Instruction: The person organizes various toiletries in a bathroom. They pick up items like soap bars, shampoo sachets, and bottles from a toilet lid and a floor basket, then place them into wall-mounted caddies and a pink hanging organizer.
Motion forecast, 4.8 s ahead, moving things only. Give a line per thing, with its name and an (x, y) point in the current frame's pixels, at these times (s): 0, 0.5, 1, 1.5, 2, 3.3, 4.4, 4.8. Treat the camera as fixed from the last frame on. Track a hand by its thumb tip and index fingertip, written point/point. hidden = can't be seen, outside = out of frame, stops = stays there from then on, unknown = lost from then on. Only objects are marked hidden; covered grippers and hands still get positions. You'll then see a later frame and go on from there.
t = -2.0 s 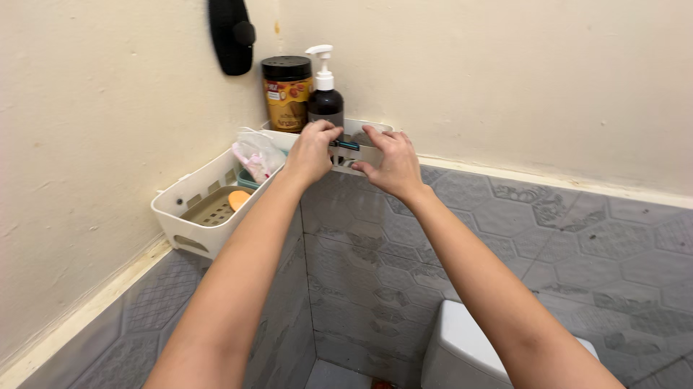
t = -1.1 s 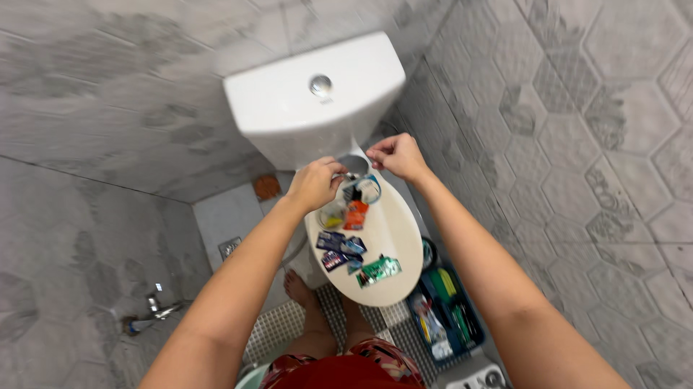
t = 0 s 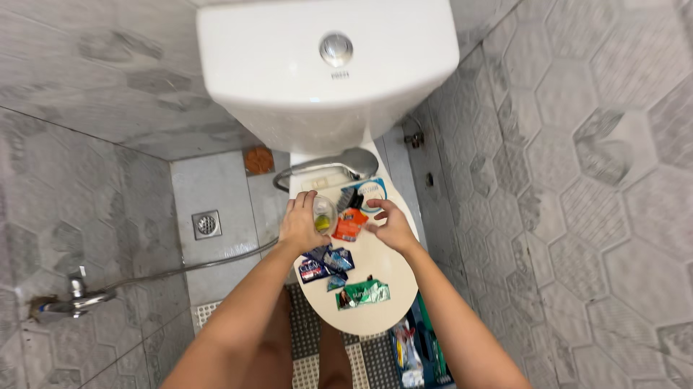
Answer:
clear plastic cup with yellow tube and spray bottle: (322, 216) (265, 113) outside hidden hidden hidden hidden hidden
left hand: (326, 242)/(312, 191) (245, 145)/(191, 53) outside unknown
right hand: (365, 227)/(368, 203) (301, 80)/(262, 97) unknown

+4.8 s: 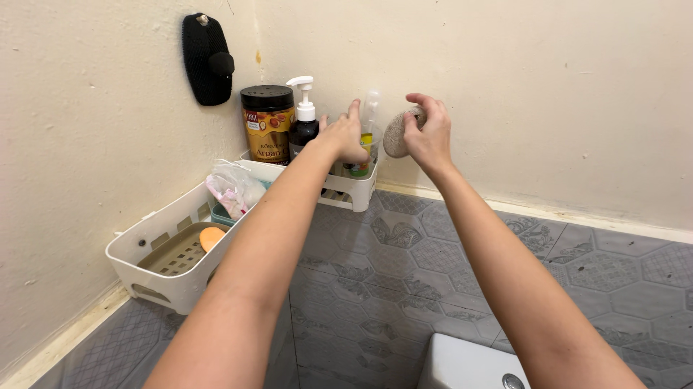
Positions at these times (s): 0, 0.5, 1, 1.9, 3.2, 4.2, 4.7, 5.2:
clear plastic cup with yellow tube and spray bottle: (363, 153) (349, 134) stops
grey oval pumice stone: (402, 134) (396, 154) (393, 159) (388, 156) hidden (352, 149) stops
teal and black razor: hidden hidden (324, 168) (331, 165) (307, 165) (320, 153) stops
clear plastic bag with pink packet: (233, 187) (233, 187) (233, 187) (233, 187) (233, 187) (233, 187) (233, 187) (247, 167)
left hand: (365, 161)/(351, 97) (358, 156)/(352, 86) (313, 178)/(328, 166) (319, 157)/(324, 156) (295, 162)/(306, 157) (346, 257)/(348, 248) (338, 308)/(329, 294) (270, 156)/(241, 166)
right hand: (409, 115)/(410, 99) (382, 146)/(376, 125) (379, 143)/(378, 135) (373, 145)/(384, 120) (325, 168)/(325, 163) (366, 250)/(366, 257) (340, 309)/(336, 271) (270, 155)/(273, 132)

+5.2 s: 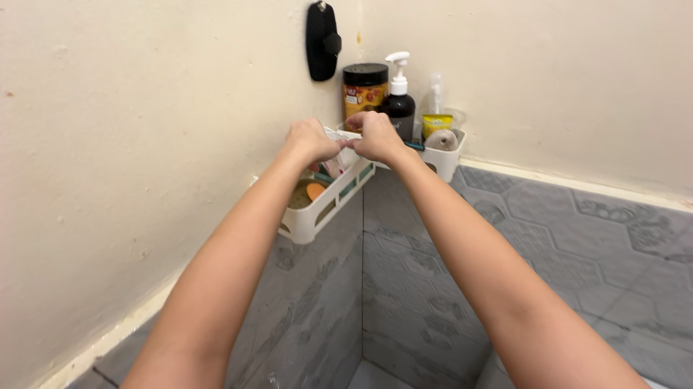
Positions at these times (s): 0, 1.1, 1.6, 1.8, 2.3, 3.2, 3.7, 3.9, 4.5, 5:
left hand: (348, 145)/(321, 152) (325, 152)/(322, 147) (407, 209)/(410, 207) (464, 295)/(456, 297) outside outside outside outside outside outside
right hand: (345, 145)/(350, 123) (342, 150)/(349, 143) (416, 228)/(415, 239) (461, 303)/(467, 322) outside outside outside outside outside outside

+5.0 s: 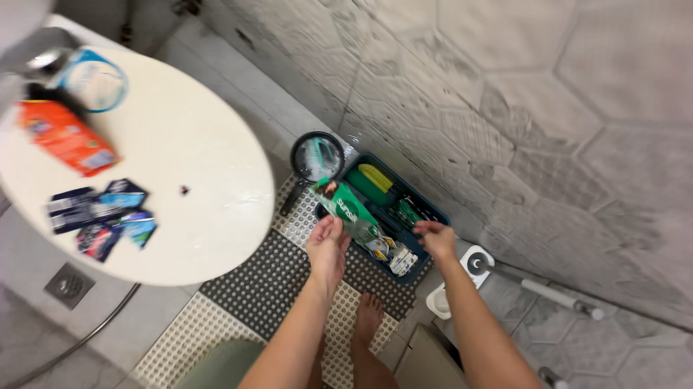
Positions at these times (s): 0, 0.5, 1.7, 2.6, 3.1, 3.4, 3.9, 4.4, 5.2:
green Sunsilk sachet strip: (346, 210) (368, 214) (382, 211) (374, 207) (372, 214) (383, 221) (356, 214) hidden hidden
green and silver sachet strip: (408, 214) (408, 214) (408, 214) (401, 212) (389, 196) (378, 191) (360, 178) outside hidden
left hand: (338, 219)/(335, 217) (356, 220)/(353, 218) (367, 207)/(367, 205) (359, 205)/(362, 203) (359, 213)/(358, 210) (355, 207)/(354, 203) (338, 215)/(331, 193) (201, 204)/(189, 170) unknown
right hand: (421, 227)/(417, 222) (412, 220)/(410, 215) (407, 194)/(402, 192) (410, 222)/(415, 212) (404, 204)/(403, 203) (395, 213)/(393, 208) (384, 217)/(376, 187) (219, 213)/(219, 167) unknown

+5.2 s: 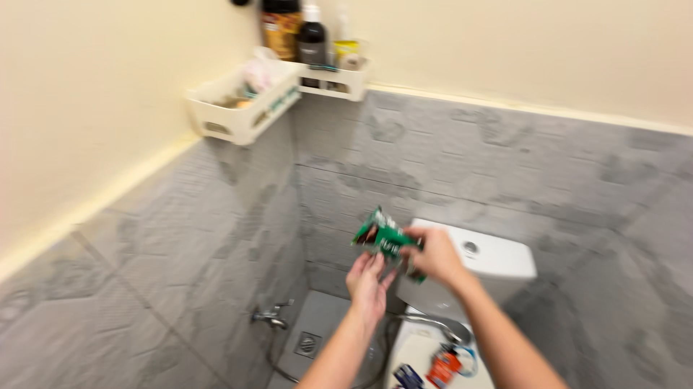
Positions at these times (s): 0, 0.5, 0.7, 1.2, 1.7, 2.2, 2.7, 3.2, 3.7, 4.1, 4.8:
green Sunsilk sachet strip: (386, 239) (274, 81) (229, 62) (220, 82) (243, 75) hidden hidden hidden hidden hidden hidden
green and silver sachet strip: (387, 226) (264, 61) (223, 49) (218, 71) hidden hidden hidden hidden hidden hidden hidden
left hand: (379, 256)/(372, 249) (272, 95)/(219, 44) (228, 78)/(194, 35) (207, 82)/(194, 66) (249, 102)/(229, 78) (222, 90)/(226, 80) (218, 93)/(220, 84) (229, 86)/(231, 87) (231, 83)/(233, 78) (253, 65)/(259, 63) outside/(540, 380)
right hand: (404, 251)/(401, 232) (296, 76)/(278, 58) (245, 57)/(227, 44) (227, 81)/(214, 74) (258, 74)/(244, 69) (248, 72)/(236, 67) (240, 72)/(228, 66) (247, 76)/(237, 72) (264, 71)/(246, 71) (293, 53)/(300, 66) outside

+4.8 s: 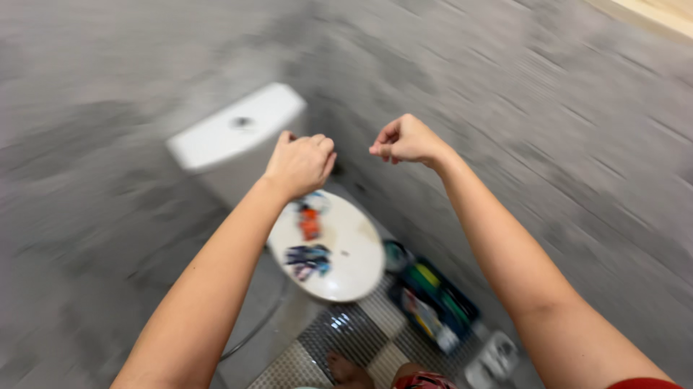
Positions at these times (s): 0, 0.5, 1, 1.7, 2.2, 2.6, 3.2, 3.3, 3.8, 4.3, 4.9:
bunch of dark blue shampoo sachets: hidden hidden (451, 289) (451, 289) (450, 287) (455, 280) (490, 257) (498, 247) (522, 228) (545, 223) (556, 215)
left hand: (334, 156)/(324, 156) (470, 250)/(473, 244) (455, 280)/(456, 278) (437, 280)/(438, 279) (443, 287)/(442, 284) (445, 278)/(447, 279) (480, 239)/(476, 233) (490, 232)/(490, 224) (536, 212)/(520, 204) (568, 201)/(576, 199) (582, 225)/(588, 215)
right hand: (375, 153)/(379, 156) (493, 257)/(493, 253) (475, 297)/(475, 294) (454, 299)/(456, 294) (459, 293)/(461, 292) (469, 281)/(470, 279) (506, 246)/(502, 241) (512, 234)/(501, 235) (538, 205)/(519, 214) (550, 176)/(541, 195) (570, 166)/(549, 180)

